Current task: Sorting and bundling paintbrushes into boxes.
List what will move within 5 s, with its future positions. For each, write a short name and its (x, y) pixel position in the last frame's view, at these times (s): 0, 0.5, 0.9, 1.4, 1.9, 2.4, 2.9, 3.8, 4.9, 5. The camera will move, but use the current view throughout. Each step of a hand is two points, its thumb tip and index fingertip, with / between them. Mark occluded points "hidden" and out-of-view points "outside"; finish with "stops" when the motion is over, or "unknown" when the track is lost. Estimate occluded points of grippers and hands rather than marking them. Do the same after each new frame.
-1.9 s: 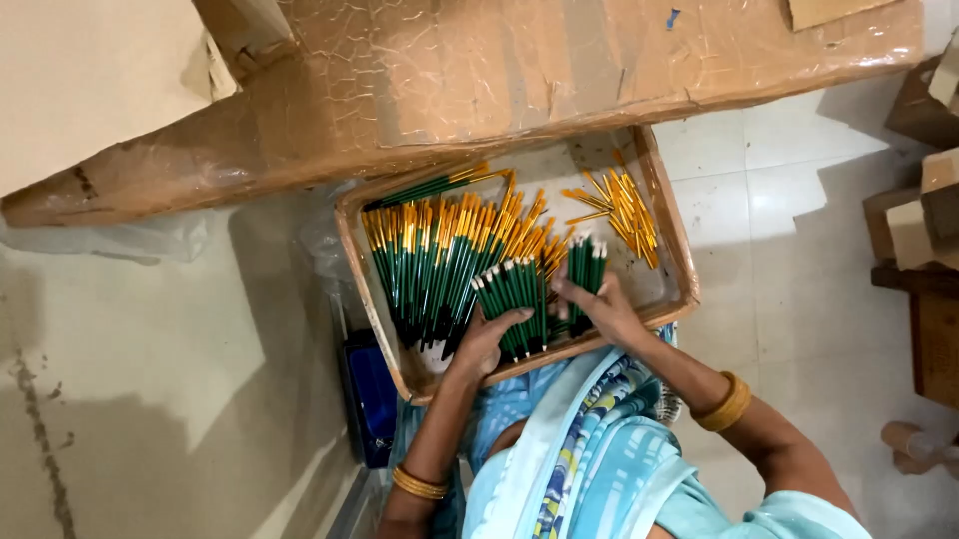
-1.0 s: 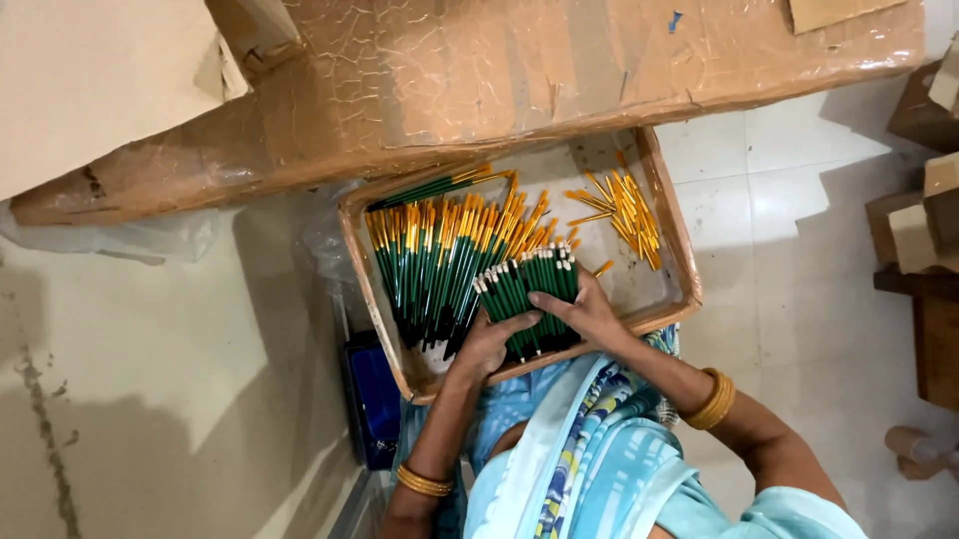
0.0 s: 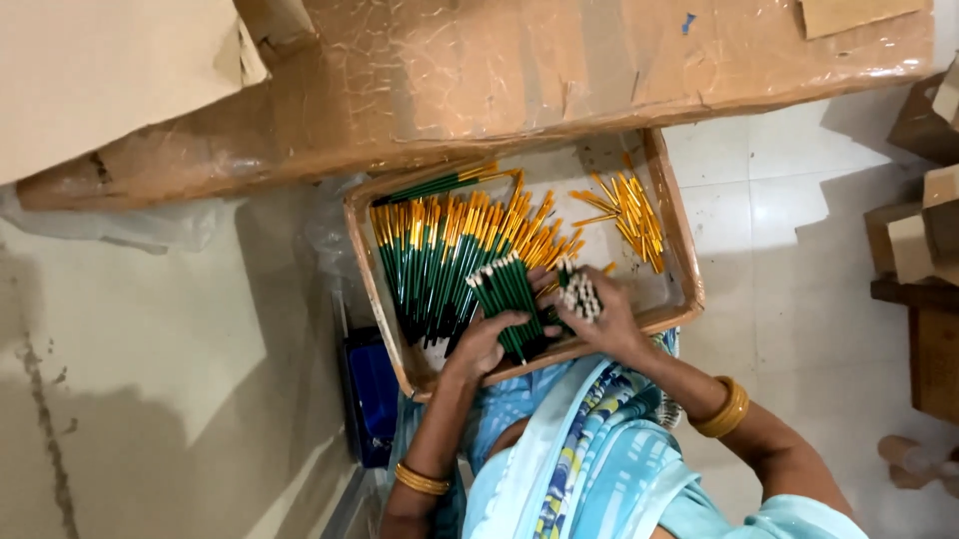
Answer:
bundle of green brush handles: (527, 299) (532, 298) (537, 293) (537, 295) (539, 294) (549, 323) (555, 320) (714, 76) (707, 133) (735, 146)
left hand: (527, 317)/(539, 273) (531, 323)/(532, 295) (523, 309)/(521, 275) (528, 297)/(533, 282) (531, 294)/(535, 273) (533, 291)/(549, 273) (533, 285)/(539, 273) (772, 180)/outside (760, 103)/(778, 51) (760, 96)/(770, 25)
right hand: (558, 303)/(564, 284) (526, 310)/(527, 278) (541, 304)/(544, 272) (532, 317)/(532, 288) (538, 306)/(546, 268) (550, 348)/(531, 312) (556, 332)/(530, 321) (616, 124)/(652, 40) (606, 260)/(638, 262) (644, 309)/(677, 295)

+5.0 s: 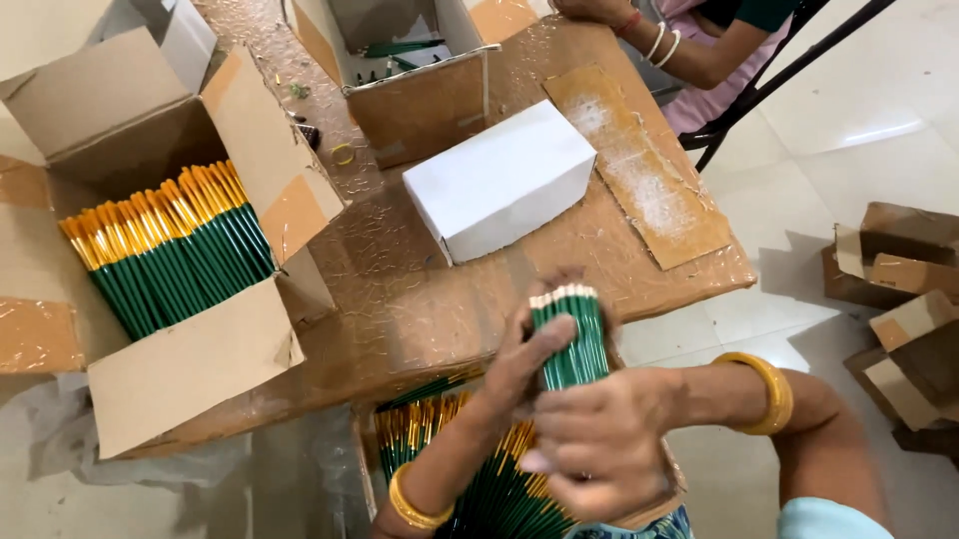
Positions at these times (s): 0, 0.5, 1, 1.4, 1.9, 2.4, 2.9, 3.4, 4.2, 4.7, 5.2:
bundle of green brush handles: (571, 352) (570, 260) (593, 204) (525, 135) (503, 150) (570, 129) (643, 106) (643, 112) (562, 396) (471, 450) (489, 460)
white cardboard box: (501, 180) (501, 178) (483, 121) (437, 122) (425, 130) (464, 118) (473, 137) (492, 154) (451, 218) stops
left hand: (571, 324)/(583, 269) (478, 237)/(418, 167) (412, 207)/(379, 175) (391, 243)/(377, 221) (351, 228)/(377, 206) (384, 204)/(370, 174) (444, 212)/(397, 167) (469, 232)/(437, 174) (544, 426)/(581, 433) (494, 447)/(485, 439) (517, 485)/(514, 482)
right hand: (541, 478)/(556, 464) (541, 256)/(558, 251) (586, 181)/(602, 173) (504, 111)/(521, 107) (478, 140)/(481, 122) (520, 101)/(518, 95) (639, 68)/(656, 63) (633, 78)/(652, 73) (546, 462)/(537, 455) outside (532, 379)/(503, 360)

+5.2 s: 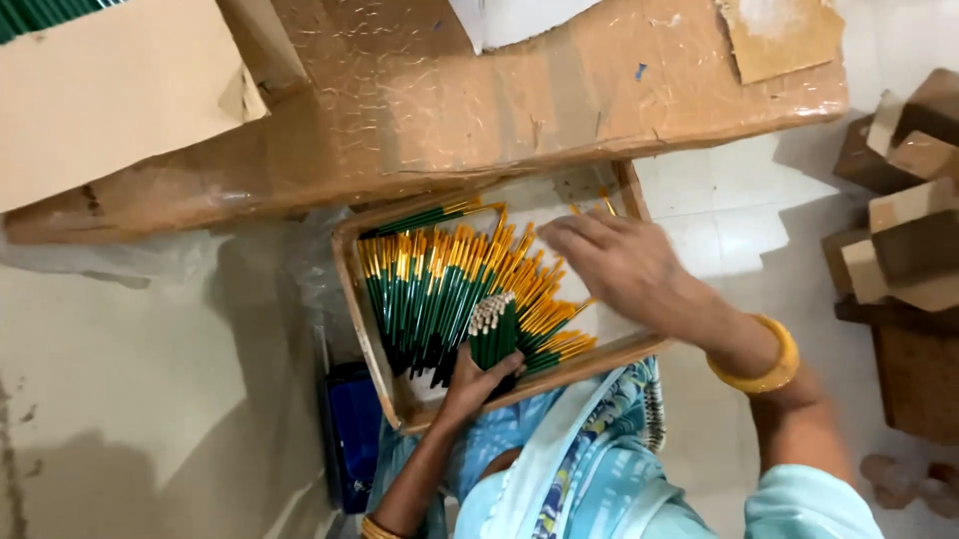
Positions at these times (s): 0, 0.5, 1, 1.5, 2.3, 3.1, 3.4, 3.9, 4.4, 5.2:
bundle of green brush handles: (493, 334) (484, 332) (478, 324) (488, 346) (482, 329) (501, 336) (469, 333) (479, 326) (471, 342) (470, 320)
gold-tipped paintbrush: hidden (568, 249) (548, 280) hidden hidden hidden hidden hidden hidden hidden
gold-tipped paintbrush: hidden hidden hidden hidden (553, 259) (533, 293) hidden hidden hidden hidden
gold-tipped paintbrush: hidden hidden hidden hidden hidden hidden hidden (549, 285) (593, 286) (593, 286)
left hand: (519, 361)/(515, 358) (515, 352)/(509, 340) (510, 345)/(509, 329) (505, 355)/(493, 335) (514, 346)/(511, 337) (507, 352)/(495, 329) (496, 343)/(482, 331) (514, 344)/(507, 328) (498, 357)/(480, 342) (508, 336)/(504, 327)
right hand: (576, 259)/(546, 232) (565, 257)/(568, 253) (571, 253)/(564, 256) (560, 269)/(573, 263) (558, 260)/(552, 265) (548, 291)/(543, 297) (580, 255)/(572, 242) (555, 274)/(551, 274) (579, 225)/(577, 210) (541, 277)/(539, 279)

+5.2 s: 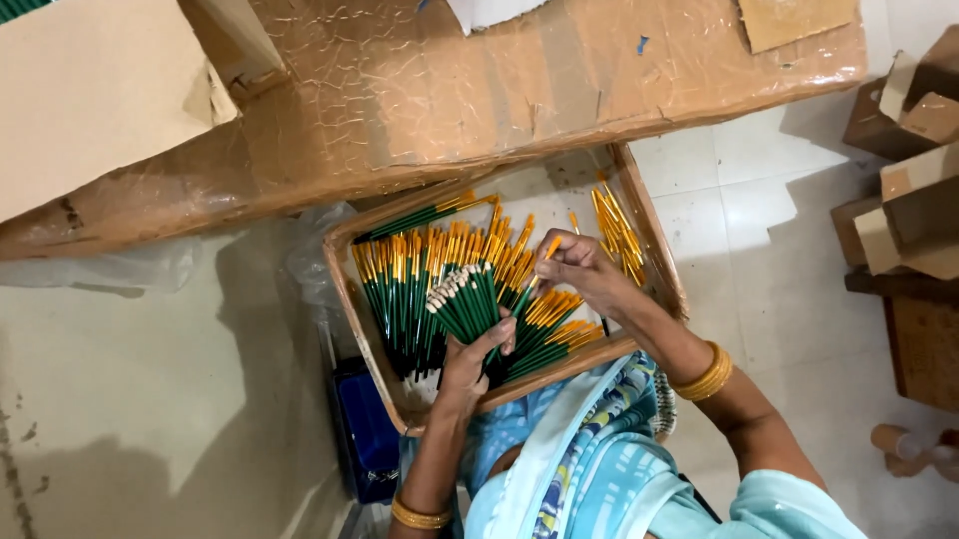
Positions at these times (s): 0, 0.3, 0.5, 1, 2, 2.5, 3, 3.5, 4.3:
bundle of green brush handles: (469, 310) (486, 329) (461, 326) (465, 330) (501, 326) (450, 360) (458, 316) (473, 317) (462, 320)
gold-tipped paintbrush: hidden hidden hidden hidden hidden hidden (547, 242) (539, 280) hidden
left hand: (508, 325)/(504, 316) (491, 337)/(478, 313) (492, 330)/(480, 322) (493, 348)/(483, 339) (517, 338)/(508, 317) (486, 369)/(479, 361) (496, 329)/(492, 317) (513, 328)/(503, 316) (501, 335)/(492, 329)
right hand: (542, 264)/(539, 266) (577, 287)/(600, 281) (590, 292)/(602, 295) (612, 245)/(612, 234) (550, 267)/(549, 276) (571, 213)/(569, 198) (551, 242)/(543, 246) (546, 266)/(544, 269) (592, 223)/(594, 214)

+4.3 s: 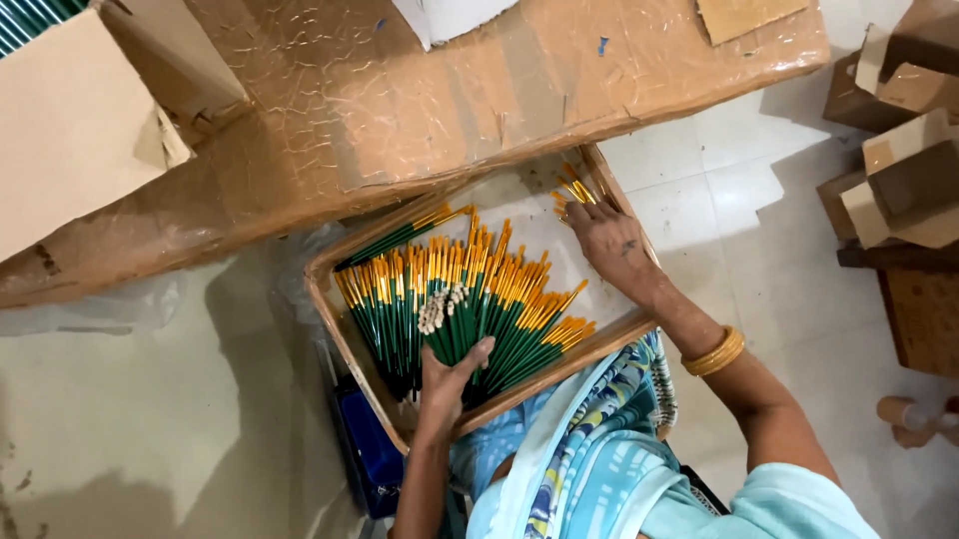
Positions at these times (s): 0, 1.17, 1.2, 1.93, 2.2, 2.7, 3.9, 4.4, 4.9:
bundle of green brush handles: (450, 329) (467, 345) (462, 348) (465, 326) (490, 346) (442, 353) (502, 342) (439, 341) (460, 328)
gold-tipped paintbrush: hidden hidden hidden (537, 277) (528, 294) hidden hidden hidden hidden
gold-tipped paintbrush: hidden hidden hidden hidden hidden hidden hidden (518, 229) (522, 283)
left hand: (489, 342)/(480, 337) (494, 359)/(477, 342) (491, 360)/(474, 345) (503, 337)/(495, 323) (509, 346)/(501, 333) (473, 361)/(465, 354) (498, 356)/(489, 332) (475, 353)/(468, 339) (500, 336)/(490, 319)
right hand: (574, 225)/(575, 215) (572, 246)/(576, 236) (580, 240)/(581, 232) (544, 265)/(543, 271) (530, 285)/(531, 290) (594, 239)/(581, 216) (523, 275)/(531, 292) (507, 231)/(522, 230) (529, 265)/(530, 270)

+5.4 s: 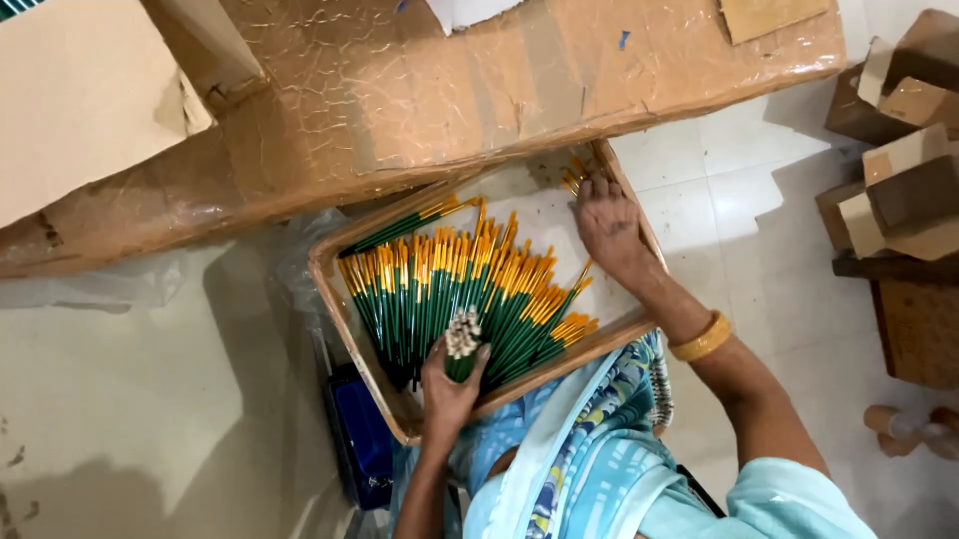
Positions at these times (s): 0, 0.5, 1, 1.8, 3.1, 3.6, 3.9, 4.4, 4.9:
bundle of green brush handles: (462, 344) (456, 326) (479, 328) (456, 325) (450, 331) (477, 320) (493, 343) (458, 351) (458, 349)
gold-tipped paintbrush: hidden (546, 237) (533, 279) hidden hidden hidden hidden hidden hidden
gold-tipped paintbrush: hidden hidden hidden hidden (563, 220) (537, 286) hidden hidden hidden
left hand: (484, 357)/(466, 338) (490, 335)/(485, 321) (514, 329)/(505, 320) (491, 336)/(487, 324) (486, 340)/(480, 323) (512, 331)/(509, 321) (509, 343)/(496, 332) (484, 358)/(472, 347) (484, 354)/(463, 335)
right hand: (565, 208)/(577, 186) (539, 247)/(540, 244) (536, 272)/(535, 276) (534, 253)/(531, 251) (550, 225)/(559, 219) (543, 265)/(544, 272) (538, 283)/(536, 290) (591, 215)/(587, 198) (571, 204)/(571, 193)

